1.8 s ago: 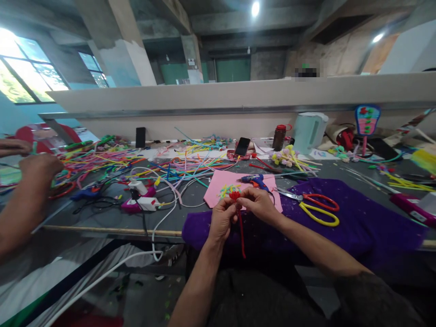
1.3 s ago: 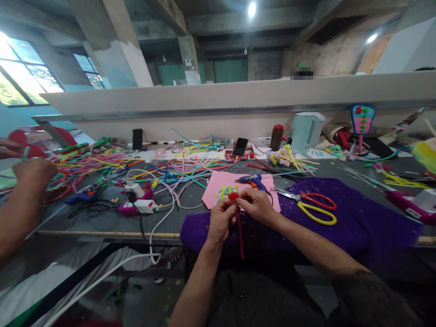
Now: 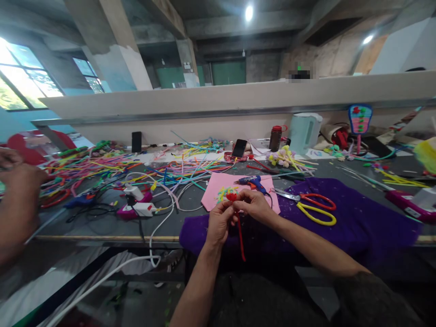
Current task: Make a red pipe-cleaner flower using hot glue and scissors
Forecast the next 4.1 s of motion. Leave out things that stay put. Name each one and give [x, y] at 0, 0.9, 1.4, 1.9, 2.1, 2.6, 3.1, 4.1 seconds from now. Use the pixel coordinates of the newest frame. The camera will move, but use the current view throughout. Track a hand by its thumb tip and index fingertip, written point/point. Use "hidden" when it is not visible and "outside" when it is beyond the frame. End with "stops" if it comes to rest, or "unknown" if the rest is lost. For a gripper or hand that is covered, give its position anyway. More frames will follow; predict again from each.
right hand: [234, 204]/[237, 205] [235, 204]/[241, 206] [236, 202]/[240, 205] [238, 198]/[241, 202] [238, 198]/[241, 202] [233, 210]/[234, 213] [235, 211]/[239, 215] [237, 214]/[240, 218]

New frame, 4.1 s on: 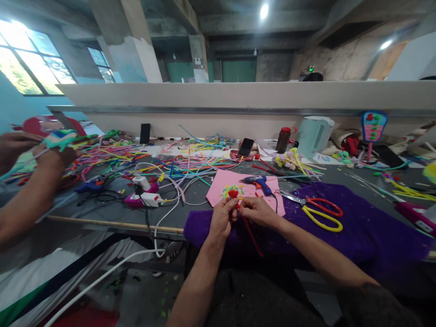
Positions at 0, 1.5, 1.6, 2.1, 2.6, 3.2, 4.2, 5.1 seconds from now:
red pipe-cleaner flower with stem: [245, 219] [249, 216] [249, 216] [248, 217] [244, 210] [240, 219] stops
right hand: [242, 211]/[245, 215] [243, 202]/[245, 208] [242, 203]/[245, 209] [242, 205]/[245, 211] [268, 180]/[266, 186] [261, 199]/[260, 199] [264, 191]/[260, 191] [247, 189]/[247, 190]

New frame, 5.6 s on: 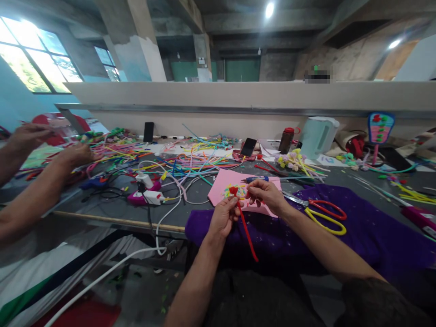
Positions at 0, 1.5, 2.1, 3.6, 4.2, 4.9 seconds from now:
blue hot glue gun: [258, 180] [258, 180] [258, 180] [276, 153] [265, 172] [260, 184]
left hand: [238, 199]/[239, 199] [243, 202]/[245, 208] [246, 203]/[247, 206] [239, 200]/[239, 205] [237, 199]/[236, 202] [237, 198]/[235, 201]
right hand: [250, 190]/[249, 189] [244, 198]/[246, 202] [246, 196]/[247, 202] [276, 172]/[276, 164] [269, 180]/[266, 178] [261, 202]/[257, 194]

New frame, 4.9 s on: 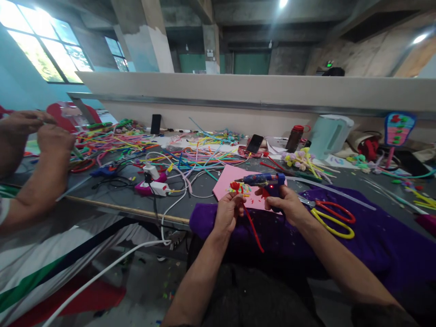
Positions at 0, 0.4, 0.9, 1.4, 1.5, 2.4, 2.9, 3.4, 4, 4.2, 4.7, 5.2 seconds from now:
blue hot glue gun: [268, 181] [269, 195] [267, 199] [267, 198] [267, 198] [267, 199] [265, 200] [267, 199] [262, 171] [262, 171] [263, 172] [263, 177]
right hand: [267, 199]/[263, 191] [270, 207]/[264, 200] [269, 209]/[264, 206] [268, 209]/[265, 206] [268, 209]/[265, 206] [268, 210]/[265, 201] [267, 210]/[264, 200] [269, 209]/[267, 205] [263, 173]/[265, 174] [264, 173]/[265, 173] [265, 175]/[266, 175] [267, 178]/[272, 175]

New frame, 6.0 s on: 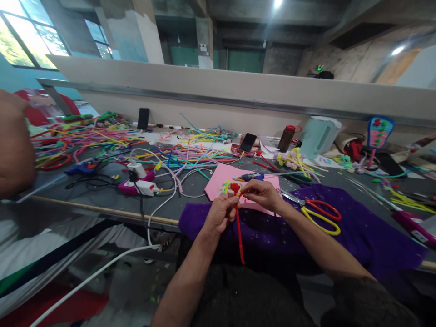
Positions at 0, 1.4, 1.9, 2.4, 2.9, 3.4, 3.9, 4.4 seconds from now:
red pipe-cleaner flower with stem: [238, 221] [232, 226] [232, 226] [231, 228] [230, 226] [228, 222] [228, 223] [239, 221]
left hand: [239, 197]/[239, 206] [253, 206]/[250, 212] [253, 207]/[249, 213] [252, 206]/[249, 212] [251, 205]/[247, 211] [245, 201]/[247, 209] [246, 202]/[246, 209] [248, 200]/[244, 206]
right hand: [245, 195]/[242, 193] [261, 198]/[259, 199] [260, 198]/[257, 200] [260, 198]/[257, 200] [263, 192]/[257, 191] [261, 191]/[251, 184] [256, 200]/[246, 188] [255, 189]/[248, 184]

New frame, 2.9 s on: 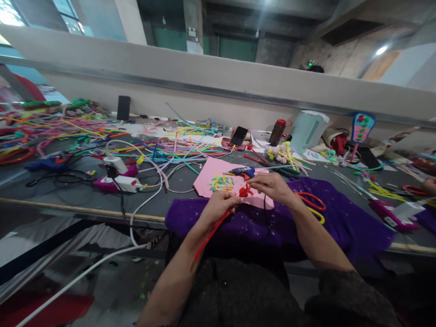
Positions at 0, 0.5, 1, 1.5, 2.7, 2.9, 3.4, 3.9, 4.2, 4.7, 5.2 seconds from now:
red pipe-cleaner flower with stem: [219, 222] [217, 217] [217, 219] [229, 216] [228, 219] [228, 219] [228, 219] [228, 209] stops
left hand: [241, 199]/[237, 206] [235, 196]/[236, 204] [235, 196]/[236, 204] [237, 195]/[234, 201] [237, 195]/[233, 204] [238, 195]/[234, 203] [238, 195]/[234, 204] [228, 188]/[229, 191] [228, 187]/[230, 188] [227, 188]/[227, 185] [227, 188]/[228, 189]
right hand: [253, 186]/[246, 185] [251, 185]/[241, 178] [245, 194]/[236, 183] [244, 184]/[238, 179] [242, 185]/[236, 182] [242, 186]/[236, 182] [242, 187]/[235, 183] [233, 192]/[233, 196] [227, 195]/[230, 202] stops

